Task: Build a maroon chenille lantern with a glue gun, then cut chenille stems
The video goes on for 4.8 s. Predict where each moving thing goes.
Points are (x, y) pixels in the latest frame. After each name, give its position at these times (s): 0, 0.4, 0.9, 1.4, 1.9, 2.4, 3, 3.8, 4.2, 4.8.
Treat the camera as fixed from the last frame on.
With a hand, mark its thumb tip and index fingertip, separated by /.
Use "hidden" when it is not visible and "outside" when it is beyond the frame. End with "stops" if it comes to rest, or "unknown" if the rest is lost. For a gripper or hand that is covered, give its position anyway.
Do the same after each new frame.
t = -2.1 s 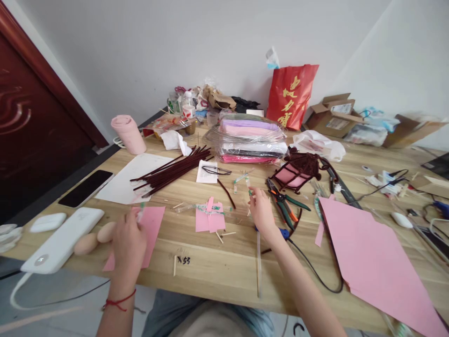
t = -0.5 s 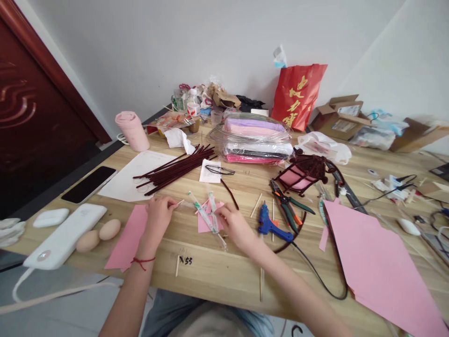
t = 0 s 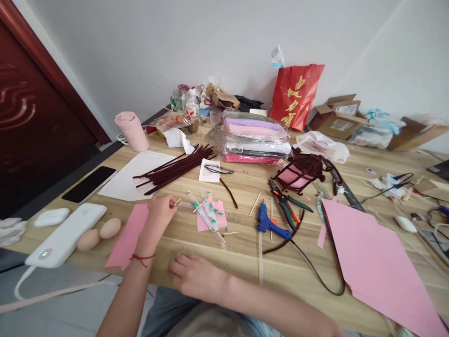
long wooden stick: (272, 215) (272, 215) (272, 215) (272, 215) (272, 215) (272, 215) (272, 215) (272, 215) (272, 215) (274, 203)
short wooden stick offcut: (230, 233) (230, 233) (230, 233) (231, 237) (231, 242) (222, 249) hidden hidden hidden hidden
left hand: (173, 206)/(176, 206) (173, 208)/(177, 209) (173, 210)/(176, 210) (179, 207)/(177, 209) (203, 213)/(206, 211) (200, 221)/(202, 218) (218, 243)/(218, 242) (209, 211)/(209, 213) (208, 212)/(208, 215) (256, 220)/(253, 218)
right hand: (173, 283)/(176, 282) (187, 256)/(186, 256) (236, 229)/(227, 226) (248, 240)/(240, 239) (230, 248)/(230, 241) (228, 246)/(225, 247) (236, 243)/(230, 246) (240, 202)/(245, 196) (252, 202)/(249, 201) (265, 203)/(269, 199)

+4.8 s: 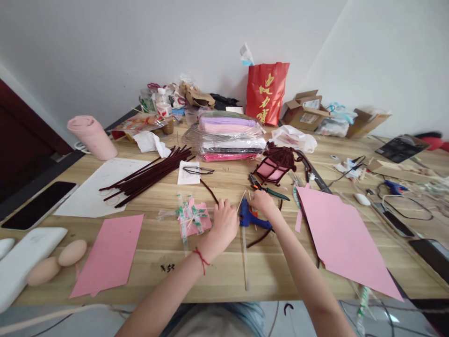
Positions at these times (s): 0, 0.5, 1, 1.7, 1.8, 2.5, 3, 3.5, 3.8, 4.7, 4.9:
long maroon chenille stem: hidden hidden hidden hidden hidden hidden hidden hidden hidden (202, 161) (253, 160)
short maroon chenille piece: (210, 191) (210, 191) (210, 191) (210, 191) (210, 191) (157, 217) (115, 216) (148, 203) (153, 206) stops
long wooden stick: (241, 202) (241, 202) (235, 198) (201, 222) (184, 218) (148, 215) (101, 216) (155, 200) stops
long wooden stick: (250, 199) (266, 184) (260, 202) (202, 221) (185, 217) (142, 217) (102, 218) (157, 197) stops
pile of small pink paper pieces: (196, 219) (196, 219) (196, 219) (196, 219) (196, 219) (196, 219) (199, 217) (228, 197) (220, 197) (227, 185) (227, 185)
clear green-printed wrapper: (184, 227) (184, 227) (184, 227) (184, 227) (184, 227) (184, 227) (183, 228) (216, 200) stops
clear green-printed wrapper: (196, 216) (196, 216) (196, 216) (196, 216) (196, 216) (196, 216) (194, 212) (224, 189) (222, 189) (226, 186) (227, 185)
left hand: (238, 218)/(235, 215) (239, 211)/(236, 203) (232, 209)/(230, 209) (198, 238)/(202, 232) (180, 237)/(185, 235) (173, 225)/(168, 230) (131, 228)/(125, 236) (151, 214)/(151, 207) (153, 195)/(148, 192) (195, 164)/(198, 171) (222, 180)/(229, 185)
right hand: (247, 199)/(250, 194) (264, 182)/(263, 185) (256, 194)/(257, 194) (197, 224)/(197, 232) (200, 215)/(198, 217) (178, 236)/(173, 235) (173, 238)/(171, 221) (215, 193)/(212, 189) (219, 189)/(220, 189) (220, 168)/(216, 157) (259, 147)/(247, 160)

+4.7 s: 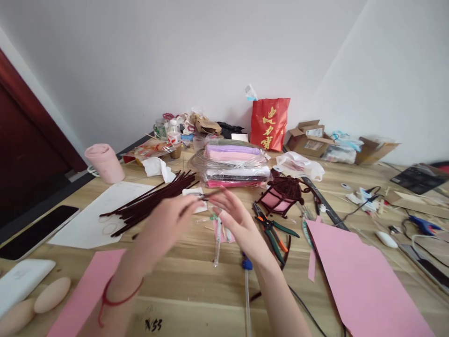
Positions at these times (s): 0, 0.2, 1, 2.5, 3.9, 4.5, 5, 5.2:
long maroon chenille stem: (203, 198) (257, 200) (216, 229) (213, 250) (224, 252) (209, 215) (220, 239) (222, 246)
left hand: (196, 201)/(200, 205) (223, 220)/(231, 223) (193, 190)/(184, 178) (217, 212)/(218, 196) (217, 213)/(224, 209) (204, 198)/(202, 194) (207, 199)/(201, 194) (212, 205)/(209, 199)
right hand: (222, 209)/(218, 194) (263, 188)/(251, 200) (225, 214)/(224, 232) (213, 220)/(208, 239) (215, 221)/(213, 240) (209, 224)/(210, 246) (214, 213)/(205, 232) (213, 214)/(210, 232)

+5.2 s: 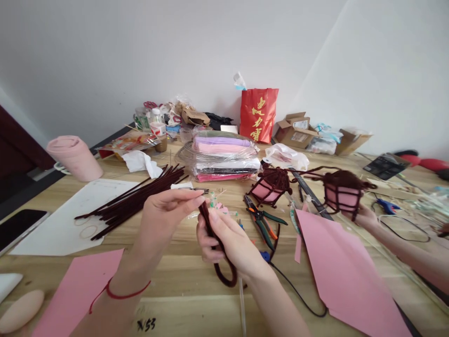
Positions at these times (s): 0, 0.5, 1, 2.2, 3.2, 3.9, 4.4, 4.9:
long maroon chenille stem: (216, 243) (202, 222) (181, 206) (168, 199) (157, 199) (159, 203) (166, 203) (195, 219)
left hand: (204, 202)/(200, 195) (186, 188)/(180, 182) (160, 174)/(151, 168) unknown
right hand: (205, 212)/(203, 230) (201, 216)/(205, 234) (196, 221)/(201, 242) (194, 225)/(205, 239) (186, 235)/(182, 249) (186, 242)/(183, 258) (182, 246)/(182, 263) (191, 230)/(183, 231)

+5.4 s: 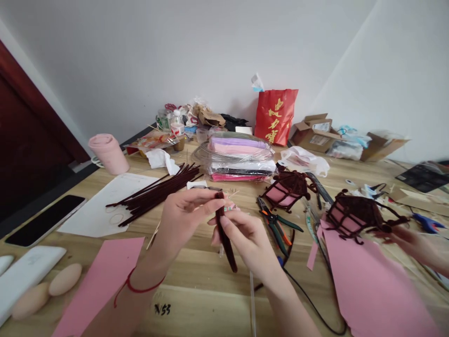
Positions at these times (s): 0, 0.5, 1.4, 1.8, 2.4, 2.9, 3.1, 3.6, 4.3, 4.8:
long maroon chenille stem: (225, 236) (202, 197) (191, 196) (188, 197) (196, 195) (208, 182) (206, 183) (202, 199) (204, 189) (198, 183)
left hand: (225, 199)/(226, 198) (192, 173)/(186, 162) (174, 165)/(168, 159) (167, 163)/(163, 156) (190, 165)/(188, 160) (214, 188)/(214, 186) (213, 186)/(211, 187) (193, 172)/(192, 174) (228, 205)/(229, 203) (221, 196)/(218, 195)
right hand: (218, 217)/(206, 229) (214, 223)/(202, 234) (211, 227)/(198, 238) (207, 235)/(199, 210) (208, 239)/(190, 232) (217, 225)/(201, 224) (213, 230)/(195, 225) (220, 239)/(202, 239) (233, 224)/(228, 223) (278, 201)/(282, 200)

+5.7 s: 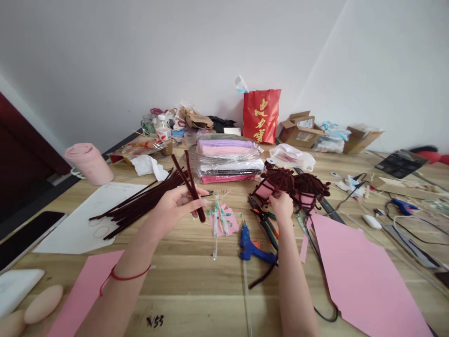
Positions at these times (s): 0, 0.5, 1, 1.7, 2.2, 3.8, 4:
long maroon chenille stem: (192, 189) (195, 188) (208, 202) (208, 210) (207, 205) (207, 194) (224, 203)
left hand: (209, 201)/(207, 196) (211, 200)/(213, 194) (213, 210)/(211, 198) (212, 210)/(208, 210) (212, 213)/(211, 214) (233, 212)/(244, 209) (223, 211)/(229, 207)
right hand: (269, 195)/(273, 194) (217, 218)/(217, 219) (213, 219)/(214, 224) (207, 220)/(210, 231) (207, 221)/(209, 230) (250, 204)/(250, 218) (229, 214)/(226, 215)

